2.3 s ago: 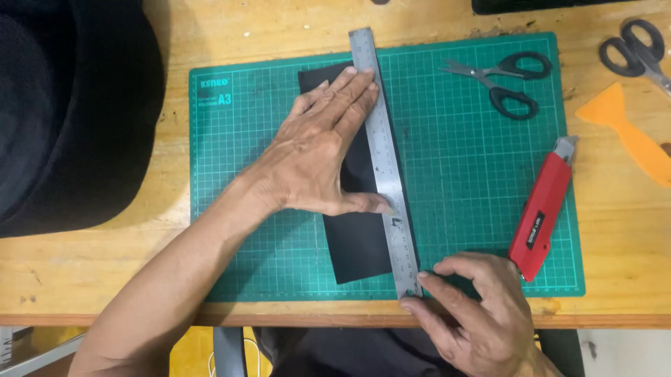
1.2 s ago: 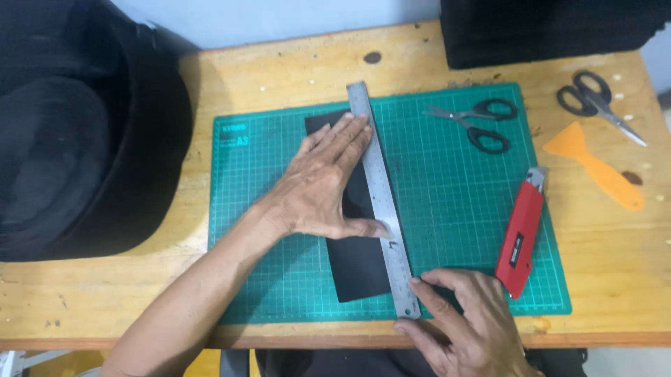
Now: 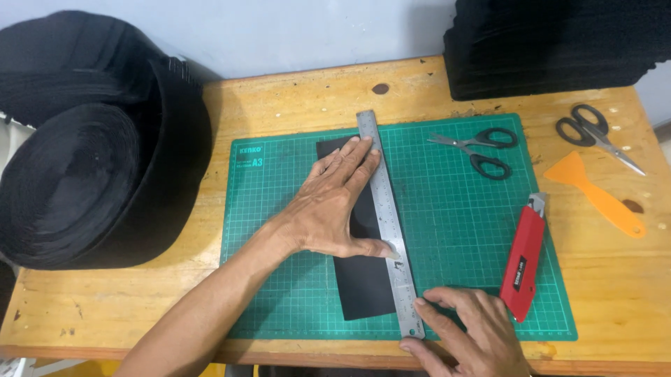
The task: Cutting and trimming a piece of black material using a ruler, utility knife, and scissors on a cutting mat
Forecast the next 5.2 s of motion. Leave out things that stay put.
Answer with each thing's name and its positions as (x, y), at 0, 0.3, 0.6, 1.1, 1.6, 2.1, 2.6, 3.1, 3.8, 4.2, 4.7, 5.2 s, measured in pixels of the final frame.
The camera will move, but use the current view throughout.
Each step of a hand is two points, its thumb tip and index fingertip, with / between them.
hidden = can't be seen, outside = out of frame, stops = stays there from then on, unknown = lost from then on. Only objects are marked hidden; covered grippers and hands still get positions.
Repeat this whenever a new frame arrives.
red utility knife: (523, 259) (523, 259) (523, 259) (523, 259) (523, 259) (523, 259) (523, 259) (523, 259) (523, 259) (523, 257) (556, 238) (486, 166)
left hand: (390, 257)/(378, 149) (392, 260)/(379, 153) (393, 266)/(379, 153) (393, 267)/(378, 153) (394, 269)/(379, 168) (394, 265)/(378, 180) (394, 267)/(376, 186) (395, 274)/(378, 181) (397, 275)/(382, 173) (399, 276)/(381, 176) (397, 265)/(380, 178) (400, 270)/(380, 171)
right hand: (401, 341)/(418, 305) (400, 340)/(426, 311) (399, 342)/(424, 317) (408, 339)/(418, 302) (408, 341)/(416, 306) (396, 342)/(416, 309) (394, 343)/(415, 308) (400, 342)/(416, 319) (414, 340)/(416, 317) (553, 305)/(501, 257) (545, 257)/(558, 226) (445, 154)/(451, 123)

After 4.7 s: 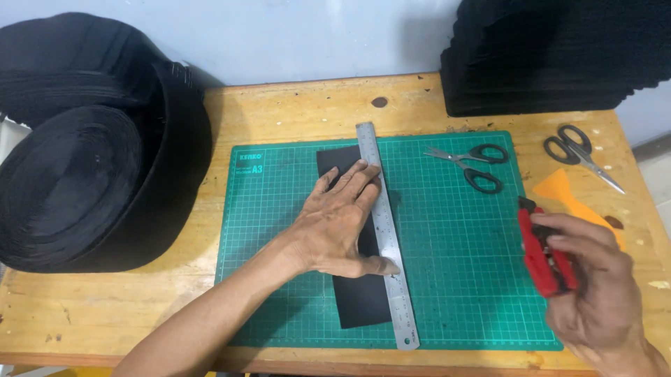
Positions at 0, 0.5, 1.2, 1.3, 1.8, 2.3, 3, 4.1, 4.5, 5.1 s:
red utility knife: (544, 251) (481, 181) (424, 170) (420, 170) (408, 177) (402, 185) (408, 207) (422, 273) (427, 305) (437, 359)
right hand: (534, 269)/(546, 240) (444, 169)/(449, 139) (396, 167)/(403, 143) (393, 166)/(399, 144) (381, 173)/(387, 144) (378, 181)/(384, 153) (385, 205)/(389, 176) (395, 266)/(400, 236) (401, 297)/(406, 264) (412, 345)/(412, 313)

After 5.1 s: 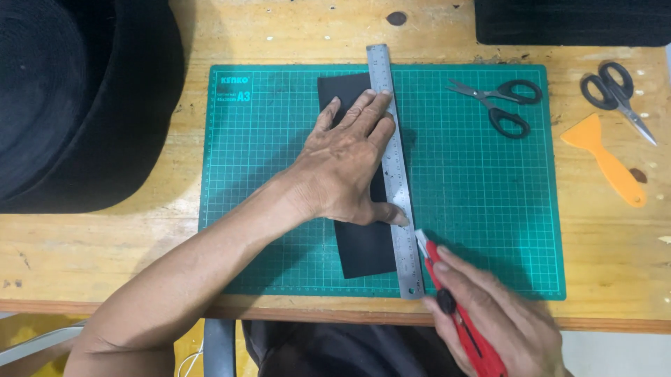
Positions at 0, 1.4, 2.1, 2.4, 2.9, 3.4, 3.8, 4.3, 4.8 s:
steel ruler: (394, 170) (397, 172) (397, 172) (396, 172) (395, 171) (395, 172) (396, 172) (469, 112) (480, 121)
red utility knife: (460, 312) (434, 99) (436, 163) (447, 225) (457, 303) (488, 321) (524, 181) (553, 159) (553, 159)
rectangular piece of black material: (375, 183) (375, 183) (375, 183) (375, 183) (375, 183) (375, 183) (375, 183) (367, 179) (362, 177)
thin black strip: hidden hidden hidden hidden hidden hidden hidden (417, 125) (419, 139)
left hand: (403, 228)/(391, 127) (407, 224)/(398, 112) (407, 225)/(393, 117) (407, 225)/(393, 116) (403, 227)/(391, 120) (406, 226)/(393, 115) (404, 226)/(393, 113) (381, 225)/(369, 92) (363, 157)/(319, 51)
right hand: (427, 296)/(433, 264) (400, 106)/(412, 70) (409, 163)/(422, 129) (414, 218)/(426, 183) (426, 281)/(434, 249) (459, 314)/(465, 263) (555, 198)/(507, 153) (430, 183)/(438, 147) (378, 125)/(385, 97)

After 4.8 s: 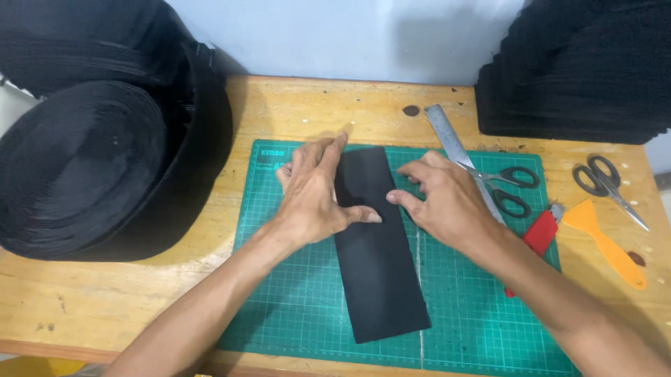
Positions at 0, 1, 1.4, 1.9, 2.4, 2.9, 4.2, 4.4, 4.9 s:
rectangular piece of black material: (377, 243) (382, 254) (375, 252) (371, 237) (375, 229) (373, 213) (346, 110) (330, 99) (350, 157)
small black-handled scissors: (500, 186) (500, 186) (500, 186) (500, 186) (500, 186) (506, 177) (460, 193) (450, 220) (424, 238)
thin black strip: (430, 213) (432, 238) (520, 210) hidden hidden hidden hidden hidden hidden
left hand: (379, 225)/(346, 135) (369, 180)/(360, 183) (369, 179)/(353, 186) (360, 170)/(347, 138) (360, 167)/(324, 158) (362, 187)/(329, 107) (372, 166)/(370, 138) (358, 155)/(353, 126) (353, 154)/(346, 123)
right hand: (393, 198)/(400, 174) (412, 178)/(402, 186) (538, 123)/(524, 122) unknown

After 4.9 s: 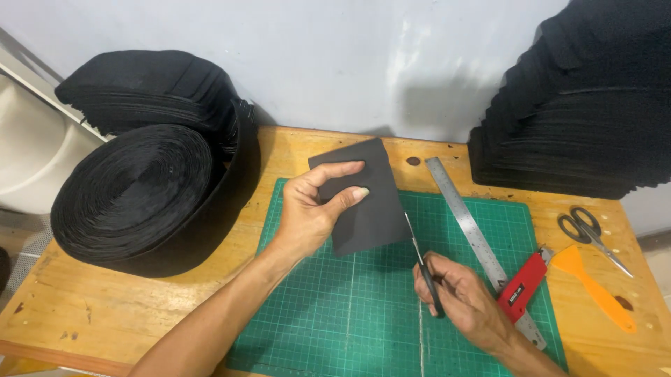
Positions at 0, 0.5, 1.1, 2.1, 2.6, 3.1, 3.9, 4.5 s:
rectangular piece of black material: (362, 194) (360, 189) (361, 191) (385, 211) (369, 191) (373, 197) (377, 201) (383, 208)
small black-handled scissors: (424, 267) (421, 269) (422, 267) (474, 236) (432, 267) (437, 263) (438, 269) (441, 266)
left hand: (364, 192)/(360, 167) (364, 193)/(359, 168) (364, 193)/(360, 170) (388, 218)/(382, 184) (372, 203)/(365, 171) (378, 210)/(369, 177) (381, 216)/(374, 181) (388, 224)/(382, 186)
right hand: (421, 279)/(423, 300) (416, 282)/(415, 298) (418, 280)/(422, 299) (455, 253)/(441, 260) (424, 272)/(427, 296) (423, 276)/(433, 296) (427, 274)/(430, 293) (433, 276)/(422, 285)

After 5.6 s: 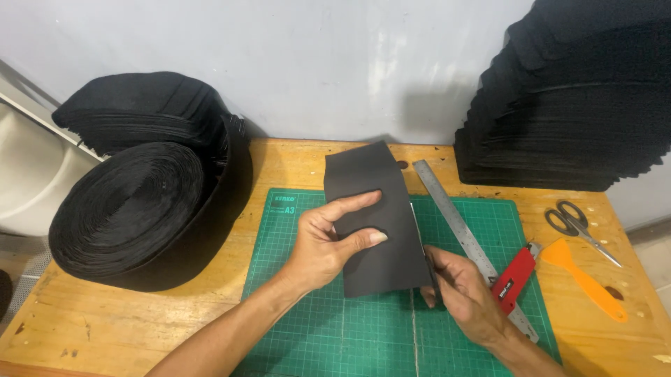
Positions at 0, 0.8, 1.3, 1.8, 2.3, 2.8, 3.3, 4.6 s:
rectangular piece of black material: (375, 218) (381, 228) (383, 229) (385, 231) (386, 232) (388, 233) (388, 233) (384, 227)
left hand: (382, 237)/(376, 198) (387, 244)/(384, 206) (386, 243)/(387, 209) (385, 242)/(388, 215) (386, 243)/(388, 215) (387, 245)/(389, 217) (386, 244)/(388, 215) (389, 248)/(385, 207)
right hand: (421, 270)/(412, 281) (428, 268)/(419, 285) (425, 266)/(421, 289) (424, 268)/(396, 255) (424, 271)/(397, 260) (428, 266)/(413, 282) (426, 266)/(410, 280) (418, 282)/(426, 258)

